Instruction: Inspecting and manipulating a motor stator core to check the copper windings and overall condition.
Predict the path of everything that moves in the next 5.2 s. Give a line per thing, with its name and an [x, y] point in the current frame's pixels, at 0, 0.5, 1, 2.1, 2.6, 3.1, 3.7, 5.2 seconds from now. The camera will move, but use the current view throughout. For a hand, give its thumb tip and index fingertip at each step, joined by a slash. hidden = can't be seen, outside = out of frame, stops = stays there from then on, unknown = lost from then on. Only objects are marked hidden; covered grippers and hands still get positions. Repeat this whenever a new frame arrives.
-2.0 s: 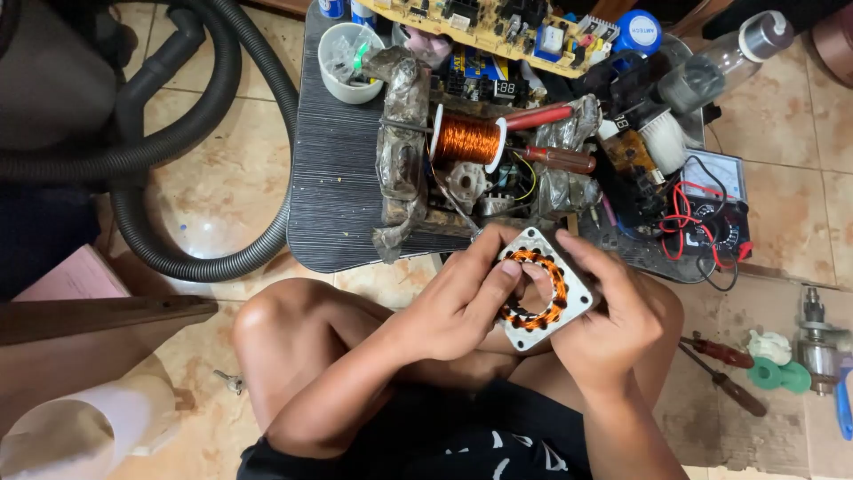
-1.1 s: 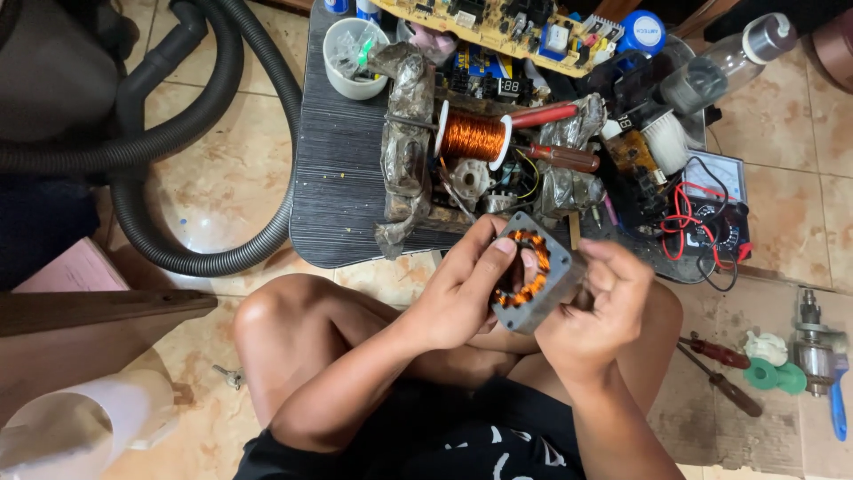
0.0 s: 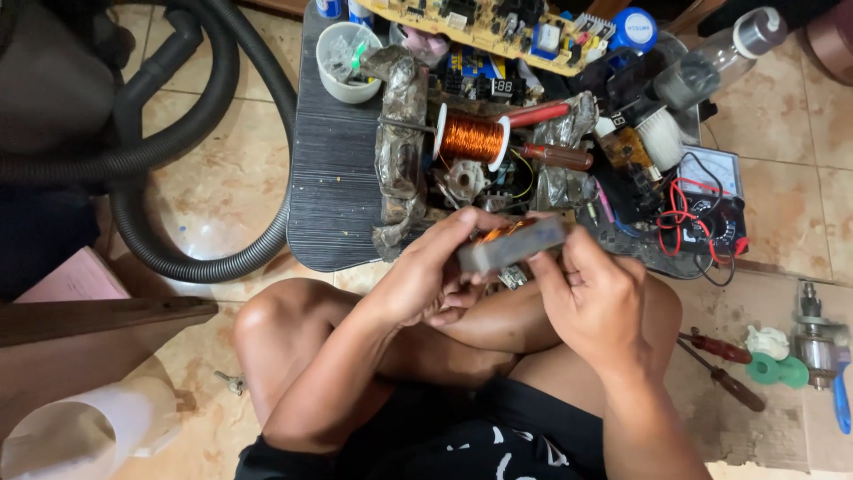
square motor stator with copper windings: [513, 244] [510, 225] [505, 212] [503, 228] [522, 242] [498, 215] [542, 269] [554, 282]
left hand: [467, 212]/[510, 226] [486, 249]/[492, 214] [482, 240]/[485, 209] [491, 264]/[483, 228] [508, 279]/[488, 231] [498, 251]/[480, 220] [505, 286]/[513, 267] [508, 270]/[531, 250]
right hand: [535, 248]/[535, 225] [510, 262]/[540, 294] [524, 256]/[567, 190] [527, 252]/[548, 256] [535, 256]/[545, 265] [535, 250]/[510, 239] [533, 248]/[602, 252] [541, 246]/[566, 224]

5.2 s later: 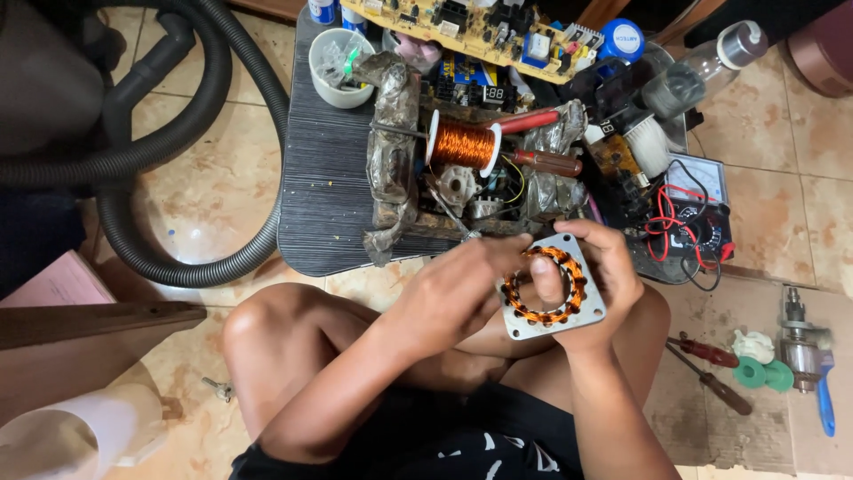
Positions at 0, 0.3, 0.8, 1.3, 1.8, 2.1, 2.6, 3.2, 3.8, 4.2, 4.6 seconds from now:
square motor stator with copper windings: [549, 287] [541, 301] [532, 303] [535, 308] [535, 305] [531, 297] [518, 280] [515, 277] [497, 264] [491, 252] [487, 242]
left hand: [504, 275]/[527, 256] [476, 283]/[527, 246] [493, 270]/[513, 284] [504, 278]/[520, 287] [509, 290]/[524, 287] [497, 280]/[520, 286] [484, 262]/[513, 273] [489, 247]/[502, 273] [468, 232]/[489, 259] [463, 225]/[479, 252] [465, 223]/[480, 249]
right hand: [537, 251]/[561, 229] [532, 270]/[553, 244] [516, 273]/[538, 248] [514, 276]/[529, 240] [516, 274]/[528, 243] [503, 269]/[536, 234] [516, 260]/[546, 227] [511, 260]/[540, 239] [519, 258]/[516, 219] [523, 258]/[521, 211] [519, 254]/[514, 211]

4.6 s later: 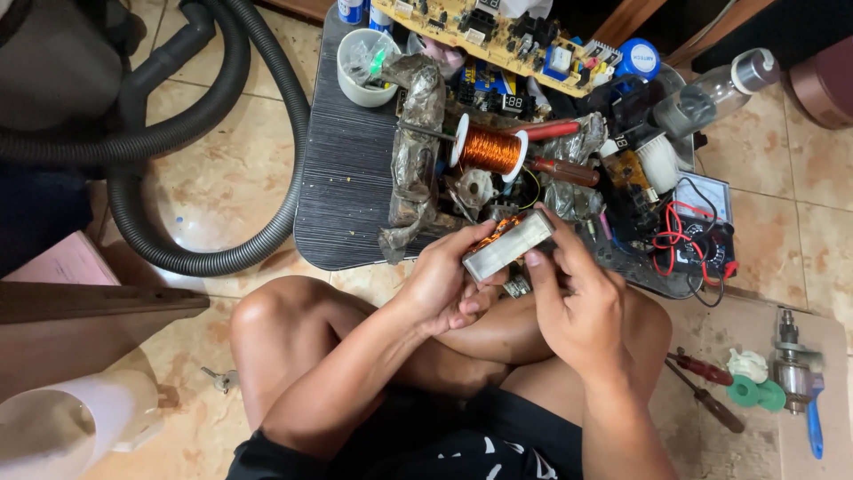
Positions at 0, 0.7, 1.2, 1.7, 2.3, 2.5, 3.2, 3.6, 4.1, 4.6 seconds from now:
square motor stator with copper windings: [507, 243] [554, 224] [534, 210] [538, 220] [514, 215] [518, 227] [530, 232] [532, 239] [556, 276] [557, 278]
left hand: [484, 223]/[496, 249] [526, 269]/[518, 281] [497, 244]/[514, 188] [505, 253]/[527, 211] [505, 257]/[499, 211] [511, 264]/[495, 219] [525, 263]/[511, 230] [528, 261]/[512, 238] [522, 297]/[527, 276] [519, 300]/[527, 276]
right hand: [540, 256]/[538, 213] [572, 233]/[552, 286] [544, 265]/[567, 237] [541, 261]/[575, 228] [545, 263]/[570, 242] [544, 255]/[560, 253] [553, 258]/[535, 253] [556, 255]/[563, 250] [542, 255]/[605, 282] [545, 253]/[622, 279]

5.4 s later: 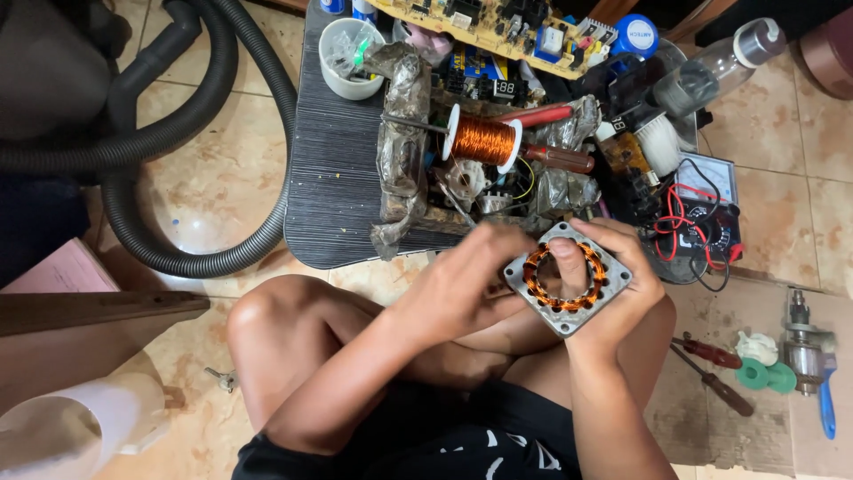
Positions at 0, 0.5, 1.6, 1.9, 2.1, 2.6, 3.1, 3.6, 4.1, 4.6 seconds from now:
square motor stator with copper windings: [566, 279] [549, 290] [529, 276] [523, 275] [512, 269] [506, 260] [510, 262] [518, 266] [500, 255] [497, 265]
left hand: [531, 297]/[530, 245] [510, 268]/[534, 266] [498, 245]/[517, 269] [494, 246]/[514, 271] [482, 237]/[506, 258] [478, 227]/[506, 250] [482, 229]/[507, 259] [480, 227]/[496, 270] [477, 224]/[495, 257] [471, 240]/[465, 285]
right hand: [548, 234]/[575, 229] [524, 249]/[556, 237] [518, 257]/[602, 241] [514, 269]/[582, 239] [512, 265]/[535, 252] [518, 251]/[524, 266] [507, 244]/[522, 253] [516, 240]/[524, 259] [538, 249]/[536, 272] [521, 264]/[521, 234]

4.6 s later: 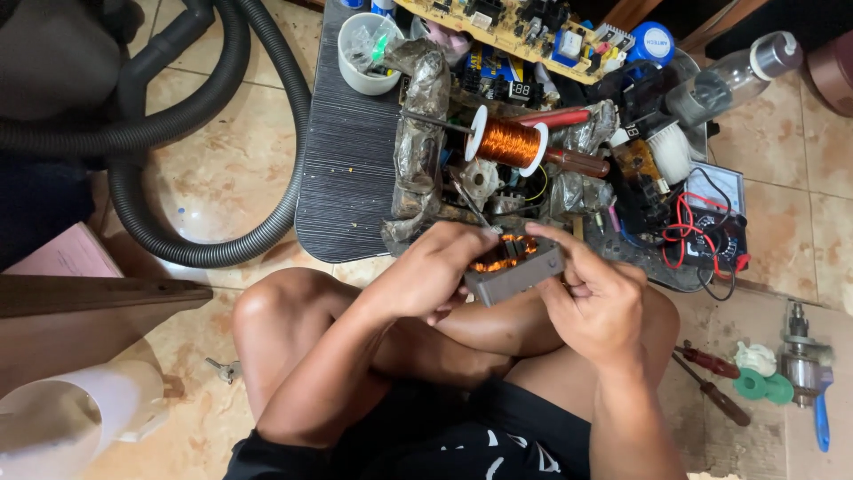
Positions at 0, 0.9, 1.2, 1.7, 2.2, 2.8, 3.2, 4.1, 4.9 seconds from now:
square motor stator with copper windings: [510, 263] [526, 212] [528, 220] [538, 232] [519, 208] [546, 224] [568, 257] [555, 288] [533, 260]
left hand: [484, 237]/[477, 282] [491, 223]/[509, 215] [492, 226]/[513, 208] [509, 266]/[519, 222] [502, 234]/[504, 199] [513, 252]/[511, 215] [545, 270]/[547, 245] [515, 273]/[554, 239] [506, 253]/[540, 222]
right hand: [534, 262]/[535, 232] [507, 255]/[523, 271] [521, 261]/[546, 233] [524, 261]/[562, 290] [535, 253]/[551, 252] [547, 230]/[550, 254] [572, 229]/[642, 256] [538, 255]/[573, 238] [528, 252]/[600, 227]

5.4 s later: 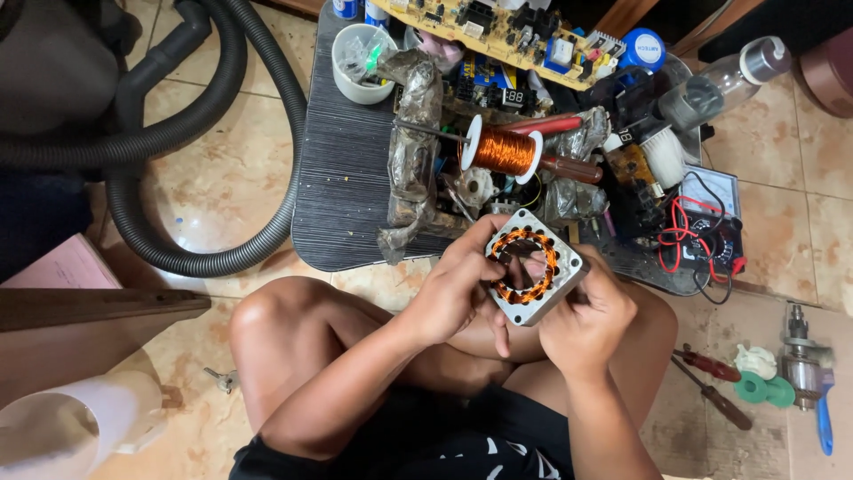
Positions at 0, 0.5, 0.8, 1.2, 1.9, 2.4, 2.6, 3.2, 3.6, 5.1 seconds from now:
square motor stator with copper windings: [530, 267] [531, 268] [534, 269] [527, 269] [509, 249] [537, 250] [540, 240] [524, 227] [536, 247] [546, 249]
left hand: [495, 266]/[529, 224] [499, 251]/[534, 226] [501, 246]/[533, 227] [501, 240]/[526, 235] [485, 224]/[506, 222] [498, 255]/[521, 272] [519, 268]/[523, 272] [501, 254]/[508, 231] [511, 264]/[518, 232] [525, 283]/[500, 240]
right hand: [525, 264]/[535, 261] [518, 255]/[528, 262] [525, 252]/[530, 270] [516, 252]/[531, 272] [534, 251]/[555, 224] [538, 250]/[532, 234] [555, 250]/[550, 255] [531, 264]/[567, 208] [525, 262]/[545, 249] [537, 266]/[545, 276]

